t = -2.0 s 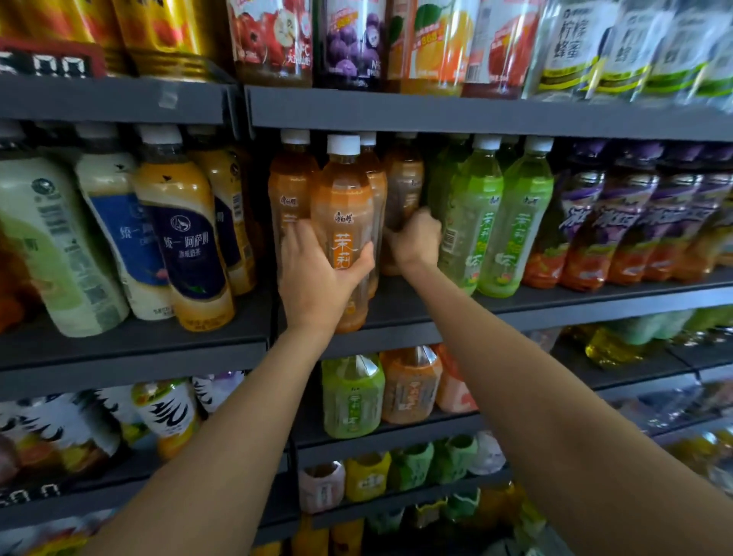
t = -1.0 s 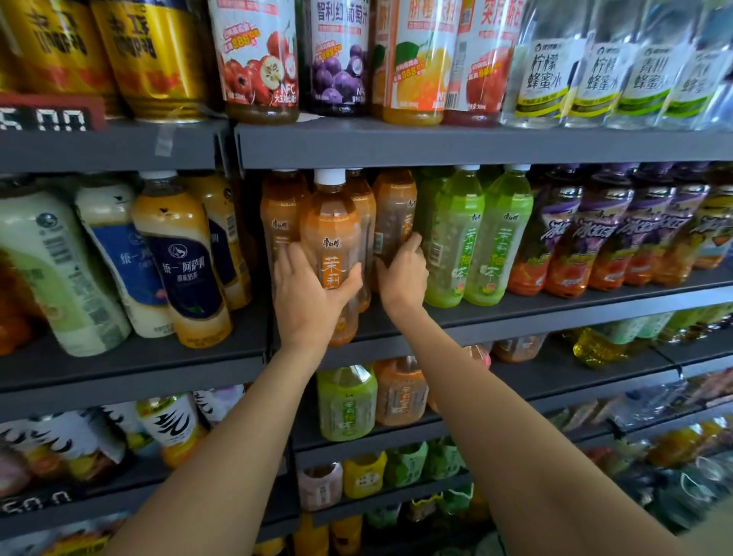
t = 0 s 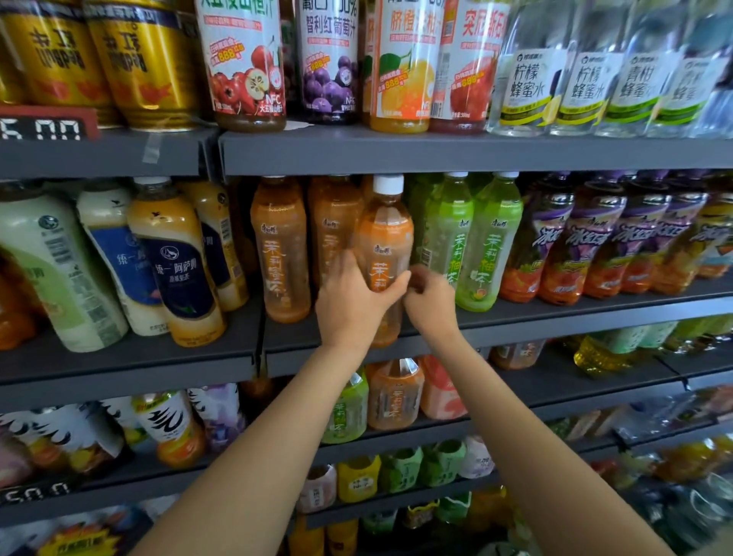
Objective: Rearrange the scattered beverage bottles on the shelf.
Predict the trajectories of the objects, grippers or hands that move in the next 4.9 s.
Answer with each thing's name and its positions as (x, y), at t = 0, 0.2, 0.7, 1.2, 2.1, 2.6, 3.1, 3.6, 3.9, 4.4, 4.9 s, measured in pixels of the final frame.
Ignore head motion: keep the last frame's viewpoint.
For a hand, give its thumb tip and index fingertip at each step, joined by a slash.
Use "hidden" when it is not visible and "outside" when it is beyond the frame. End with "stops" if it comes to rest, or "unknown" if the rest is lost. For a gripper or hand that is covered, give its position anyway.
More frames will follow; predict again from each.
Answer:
orange jasmine honey tea bottle: (384, 258) (395, 252) (392, 249) (390, 247) (386, 243) (388, 242) (390, 244) (388, 240) stops
left hand: (406, 268)/(359, 259) (420, 255)/(374, 249) (343, 278)/(320, 255) (350, 280)/(307, 255) (304, 283)/(262, 280) (304, 296)/(258, 282) (313, 295)/(263, 283) (349, 298)/(314, 270) (356, 296)/(326, 280) (403, 281)/(368, 266) (403, 283)/(358, 271)
right hand: (411, 289)/(400, 275) (392, 300)/(406, 274) (381, 288)/(417, 245) (383, 297)/(392, 237) (343, 290)/(367, 273) (328, 289)/(354, 276) (337, 290)/(358, 281) (375, 287)/(409, 260) (379, 284)/(407, 258) (431, 279)/(455, 278) (422, 277)/(451, 274)

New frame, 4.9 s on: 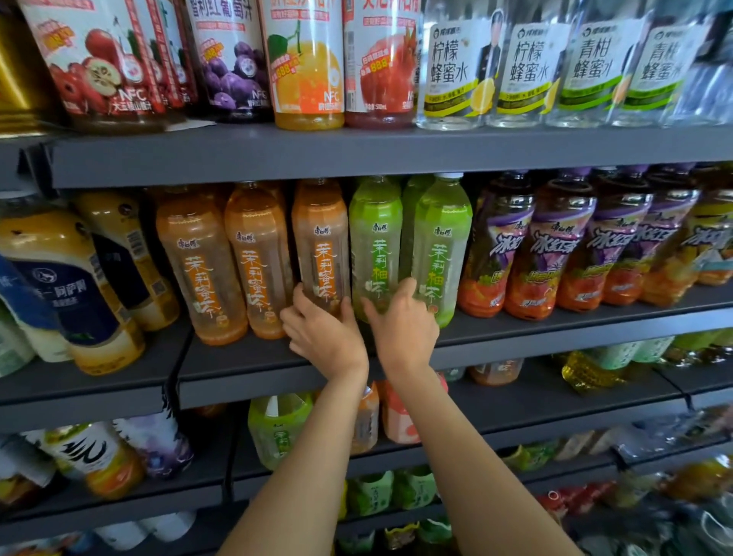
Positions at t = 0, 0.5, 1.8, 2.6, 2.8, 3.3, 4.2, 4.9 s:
purple-label iced tea bottle: (496, 245) (496, 245) (500, 242) (490, 238) (486, 236) (489, 234) (484, 253) (481, 254)
purple-label iced tea bottle: (551, 245) (551, 245) (551, 245) (548, 240) (560, 240) (569, 240) (549, 242) (560, 243)
left hand: (345, 298)/(295, 285) (392, 291)/(351, 254) (404, 283)/(355, 270) (495, 267)/(453, 245) (496, 267)/(458, 258) (498, 260)/(468, 262) (496, 290)/(455, 282) (496, 290)/(448, 280)
right hand: (364, 291)/(401, 287) (426, 265)/(471, 255) (458, 283)/(471, 286) (522, 277)/(553, 264) (530, 276)/(560, 268) (535, 278)/(563, 272) (507, 281)/(532, 268) (510, 287)/(537, 268)

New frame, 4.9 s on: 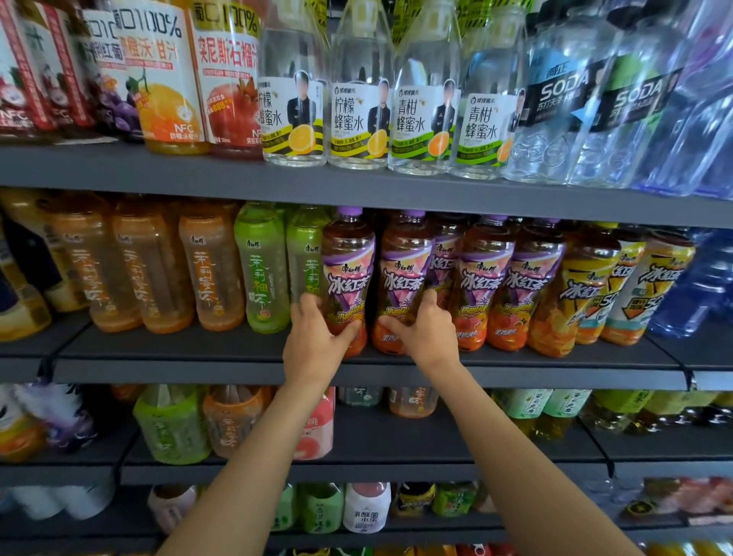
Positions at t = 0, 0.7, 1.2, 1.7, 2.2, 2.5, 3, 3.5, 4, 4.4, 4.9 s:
purple-label iced tea bottle: (347, 281) (320, 284) (329, 282) (332, 280) (331, 281) (333, 279) (334, 280) (392, 288) (411, 275) (401, 262) (403, 256)
purple-label iced tea bottle: (402, 279) (365, 266) (367, 269) (362, 265) stops
purple-label iced tea bottle: (443, 259) (443, 259) (443, 259) (443, 259) (400, 254) (400, 256) (394, 251) hidden hidden hidden hidden
left hand: (360, 316)/(320, 301) (338, 316)/(303, 299) (347, 313)/(305, 293) (350, 317)/(305, 298) (350, 316)/(307, 294) (350, 316)/(307, 293) (351, 316)/(309, 293) (405, 330)/(366, 299) (379, 320)/(353, 288) (368, 312)/(332, 285) (360, 319)/(332, 286)
right hand: (379, 316)/(416, 302) (349, 295)/(375, 293) (348, 305)/(378, 291) (356, 305)/(374, 281) (389, 280)/(395, 272) (379, 289)/(379, 280) (380, 295)/(369, 283) (413, 292)/(396, 304) (393, 299)/(416, 302) (385, 281)/(402, 287) (402, 278)/(408, 275)

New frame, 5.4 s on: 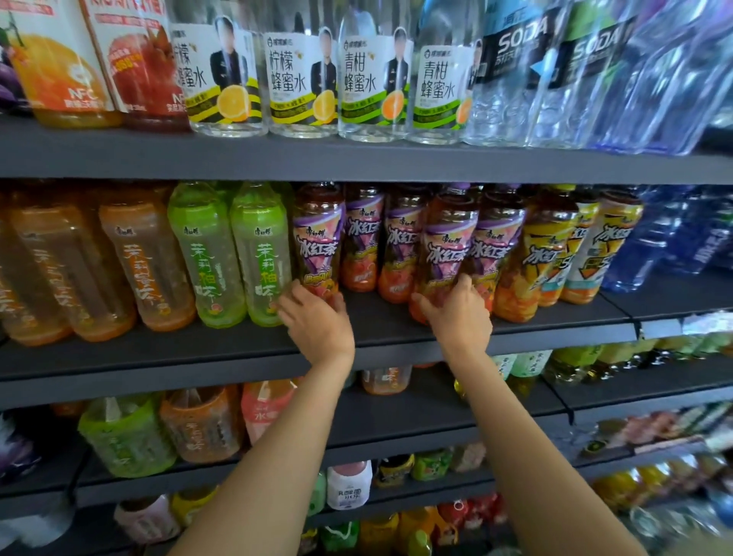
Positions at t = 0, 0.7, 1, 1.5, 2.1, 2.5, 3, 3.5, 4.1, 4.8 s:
purple-label iced tea bottle: (444, 252) (367, 250) (368, 252) (369, 247) (372, 253) stops
purple-label iced tea bottle: (402, 243) (402, 243) (402, 243) (414, 239) (484, 219) stops
dark grape juice bottle with white cap: hidden (448, 239) (448, 239) (448, 239) (448, 239) (448, 239) (448, 239) (448, 239) (456, 261) (457, 255)
left hand: (333, 292)/(289, 281) (323, 297)/(292, 281) (343, 294)/(319, 274) (373, 288)/(349, 266) (449, 288)/(437, 258) (485, 294)/(459, 257) (488, 290)/(455, 259) (447, 254)/(439, 223) (470, 186)/(448, 176) (457, 225)/(436, 194)
right hand: (419, 292)/(457, 285) (347, 292)/(382, 280) (403, 262)/(420, 268) (390, 268)/(417, 263) (485, 270)/(511, 268) (483, 275)/(509, 284) (528, 266)/(559, 263) (476, 235)/(518, 195) (492, 232)/(534, 179) (488, 230)/(529, 182)

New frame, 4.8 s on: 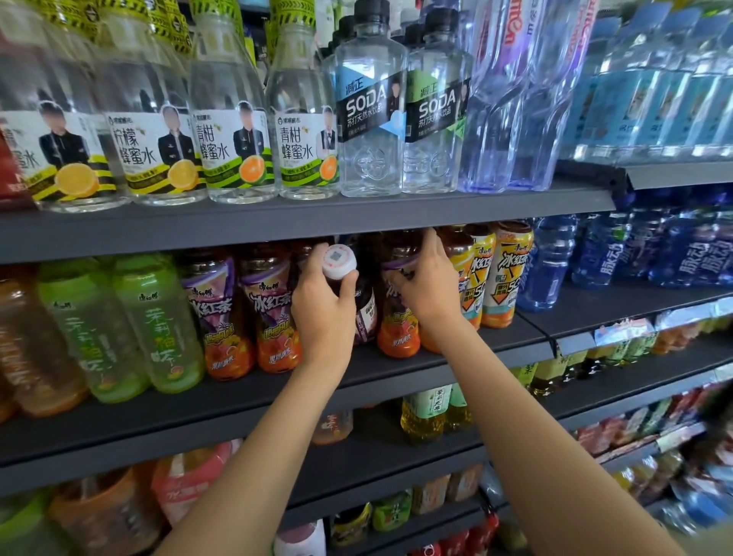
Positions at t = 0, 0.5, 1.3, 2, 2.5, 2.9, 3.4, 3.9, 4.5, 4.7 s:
purple-label iced tea bottle: (399, 293) (401, 294) (388, 296) (388, 296) (388, 296) (388, 296) (388, 296) (404, 288) (365, 281) (355, 276)
purple-label iced tea bottle: (305, 264) (305, 264) hidden hidden hidden hidden hidden (316, 292) (325, 286) (323, 285)
dark grape juice bottle with white cap: (356, 298) (351, 313) (114, 289) outside outside outside outside hidden hidden hidden
left hand: (349, 270)/(326, 242) (346, 298)/(325, 266) (73, 120)/(59, 103) outside outside outside (94, 290)/(106, 238) (343, 332)/(328, 303) (344, 325)/(321, 312) (346, 337)/(329, 311)
right hand: (388, 270)/(419, 222) (390, 271)/(423, 229) (62, 330)/(134, 230) outside outside outside (145, 216)/(143, 218) (394, 330)/(416, 335) (362, 313)/(381, 309) (355, 305)/(367, 303)

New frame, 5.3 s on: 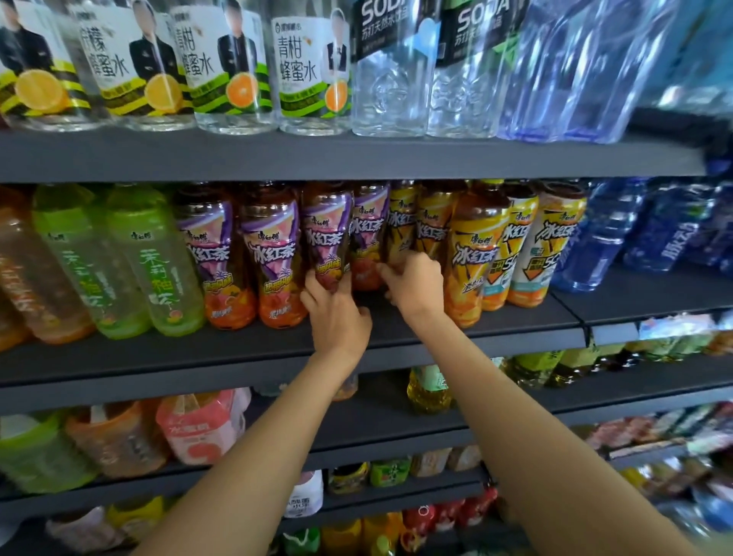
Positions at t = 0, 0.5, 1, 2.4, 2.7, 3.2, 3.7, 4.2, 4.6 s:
purple-label iced tea bottle: (368, 235) (370, 230) (370, 252) (370, 240) (326, 258) (324, 252) (329, 247) (325, 250) (325, 236)
purple-label iced tea bottle: (328, 243) (319, 246) (292, 236) (292, 236) (292, 236) (292, 236) (365, 220) (367, 223) (364, 233)
left hand: (360, 303)/(348, 265) (290, 288)/(249, 267) (284, 283)/(248, 262) (283, 287)/(249, 261) (282, 289)/(248, 264) (333, 295)/(300, 267) (339, 282)/(302, 265) (373, 299)/(366, 275) (351, 291)/(297, 263)
right hand: (376, 262)/(384, 270) (307, 276)/(338, 264) (346, 287)/(378, 275) (357, 255)/(389, 243) (313, 281)/(347, 263) (378, 252)/(374, 258) (372, 259)/(373, 238) (405, 260)/(407, 244) (375, 213)/(383, 160)

